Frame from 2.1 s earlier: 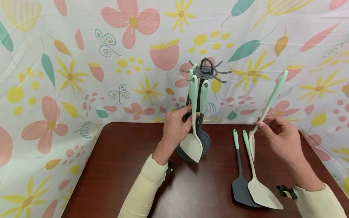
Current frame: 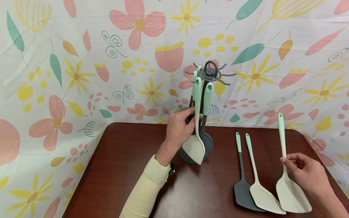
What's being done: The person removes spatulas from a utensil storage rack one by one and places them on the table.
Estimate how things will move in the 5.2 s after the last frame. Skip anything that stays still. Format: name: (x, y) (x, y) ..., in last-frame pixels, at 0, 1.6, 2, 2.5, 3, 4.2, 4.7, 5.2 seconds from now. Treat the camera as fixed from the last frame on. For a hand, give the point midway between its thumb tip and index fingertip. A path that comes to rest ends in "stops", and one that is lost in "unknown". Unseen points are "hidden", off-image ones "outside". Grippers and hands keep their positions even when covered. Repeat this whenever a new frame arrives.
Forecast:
cream spatula with mint handle: (285, 167) hidden (284, 181) (284, 182) (279, 183) stops

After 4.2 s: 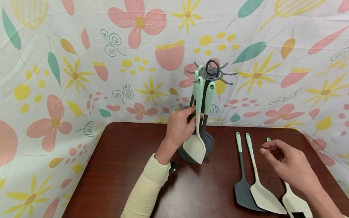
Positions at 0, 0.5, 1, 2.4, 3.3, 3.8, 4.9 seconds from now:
right hand: (267, 150) (251, 141) (242, 135) (217, 118) (210, 115) (211, 115) (215, 118)

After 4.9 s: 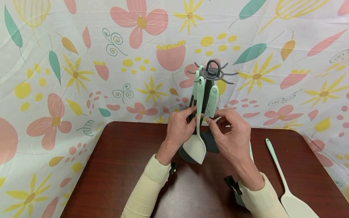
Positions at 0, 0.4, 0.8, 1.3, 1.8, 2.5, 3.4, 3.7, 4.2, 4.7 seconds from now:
dark gray spatula with mint handle: (210, 122) (214, 123) (221, 125) (228, 127) (233, 130) (234, 139) (232, 147) (232, 152) (232, 158) (232, 161)
right hand: (215, 118) (219, 120) (226, 121) (235, 123) (239, 126) (240, 130) (238, 136) (237, 140) (236, 146) (236, 151)

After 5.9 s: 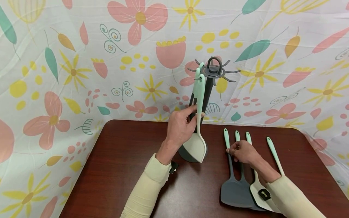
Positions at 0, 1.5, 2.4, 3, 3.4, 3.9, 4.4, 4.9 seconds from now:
right hand: (234, 152) (236, 157) (236, 151) (227, 137) (222, 134) (217, 128) (211, 121) (206, 121)

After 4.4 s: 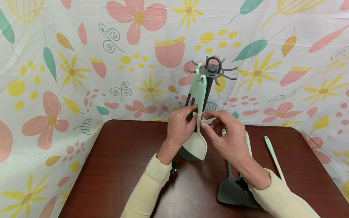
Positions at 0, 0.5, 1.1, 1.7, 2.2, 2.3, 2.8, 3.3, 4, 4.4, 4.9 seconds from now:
cream spatula with mint handle: (199, 120) (199, 120) (199, 121) (198, 121) (197, 121) (197, 122) (198, 123) (204, 125) (214, 129) (222, 131) (238, 134)
right hand: (210, 121) (205, 120) (205, 120) (203, 120) (202, 121) (202, 121) (203, 123) (209, 127) (219, 131) (228, 134) (242, 135)

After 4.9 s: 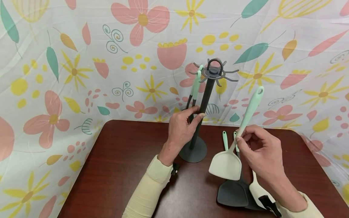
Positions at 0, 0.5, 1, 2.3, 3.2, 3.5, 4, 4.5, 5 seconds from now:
cream spatula with mint handle: (238, 136) (246, 141) (250, 147) (266, 162) (266, 171) (267, 173) stops
right hand: (242, 137) (251, 139) (255, 143) (269, 151) (269, 161) (269, 162) (270, 165) (270, 165) (275, 155)

